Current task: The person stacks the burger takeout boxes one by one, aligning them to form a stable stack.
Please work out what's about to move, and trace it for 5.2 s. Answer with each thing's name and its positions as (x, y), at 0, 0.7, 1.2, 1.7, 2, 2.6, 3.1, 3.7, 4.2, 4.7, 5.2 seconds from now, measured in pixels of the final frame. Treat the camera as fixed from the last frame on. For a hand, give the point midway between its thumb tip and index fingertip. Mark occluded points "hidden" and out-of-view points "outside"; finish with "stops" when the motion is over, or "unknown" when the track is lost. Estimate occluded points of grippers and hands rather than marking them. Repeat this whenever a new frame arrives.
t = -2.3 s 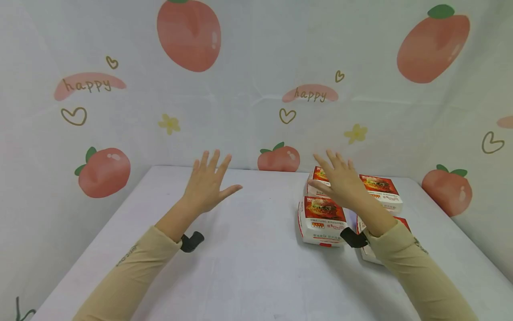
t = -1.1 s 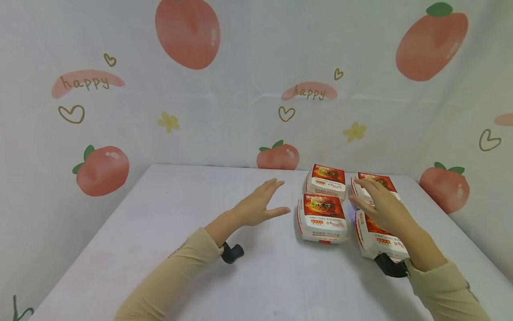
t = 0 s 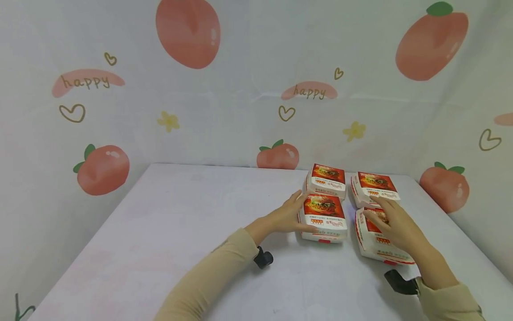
red and white burger box: (322, 218) (323, 217) (316, 216) (302, 214) (290, 213) (268, 213) stops
red and white burger box: (383, 235) (383, 235) (383, 235) (383, 235) (383, 235) (383, 235) (383, 235) (383, 235) (382, 235) (379, 233) (375, 225)
left hand: (312, 210) (313, 211) (306, 211) (292, 209) (279, 208) (256, 209) (254, 211) (249, 211) unknown
right hand: (366, 207) (374, 211) (381, 215) (382, 217) (382, 217) (382, 217) (382, 216) (381, 222) (380, 224) (380, 229) (375, 221)

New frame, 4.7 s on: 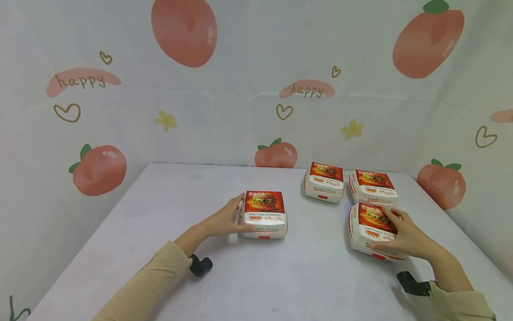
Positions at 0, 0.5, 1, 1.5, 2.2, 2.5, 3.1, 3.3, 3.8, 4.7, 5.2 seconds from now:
red and white burger box: (378, 231) (373, 222) (361, 211) (348, 202) (331, 195) (322, 192) (307, 190) (302, 190) (289, 191) (271, 193) (267, 196)
right hand: (378, 226) (373, 218) (361, 207) (346, 198) (327, 192) (318, 190) (305, 188) (299, 188) (286, 189) (268, 191) (263, 193)

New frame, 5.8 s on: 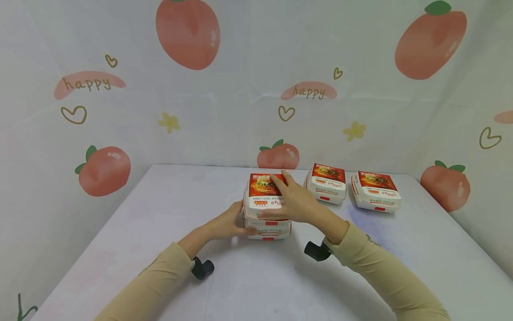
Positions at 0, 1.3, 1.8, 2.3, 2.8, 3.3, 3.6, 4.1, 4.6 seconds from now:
left hand: (254, 216) (250, 203) (250, 203) unknown
right hand: (264, 195) (277, 183) (314, 178) (344, 181) (378, 186) (381, 194) stops

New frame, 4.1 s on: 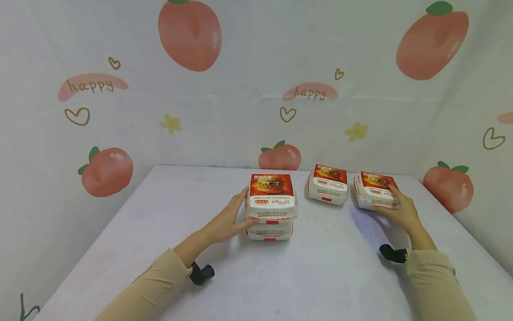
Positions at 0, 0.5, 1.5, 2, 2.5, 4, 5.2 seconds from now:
red and white burger box: (377, 191) (378, 188) (375, 181) (374, 178) (371, 177) (351, 166) (338, 162)
right hand: (383, 197) (384, 195) (382, 188) (381, 184) (380, 183) (359, 174) (346, 171)

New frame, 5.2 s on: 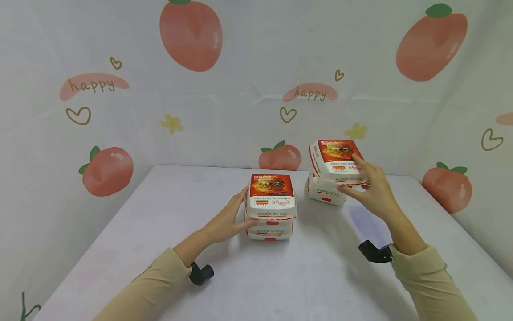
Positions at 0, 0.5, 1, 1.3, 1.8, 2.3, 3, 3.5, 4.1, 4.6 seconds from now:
red and white burger box: (337, 163) (329, 163) (323, 162) (319, 162) (313, 163) (306, 165) (294, 169) (287, 171) (282, 173) (276, 176)
right hand: (346, 171) (339, 172) (333, 171) (328, 171) (322, 172) (315, 174) (303, 178) (295, 179) (289, 181) (282, 183)

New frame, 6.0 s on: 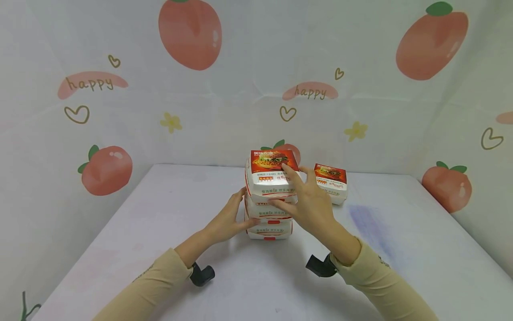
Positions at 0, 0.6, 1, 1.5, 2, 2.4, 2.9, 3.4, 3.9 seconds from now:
right hand: (274, 185) (274, 185) (274, 183) (276, 183) (297, 171) (321, 168) (341, 175) (337, 186) (335, 189)

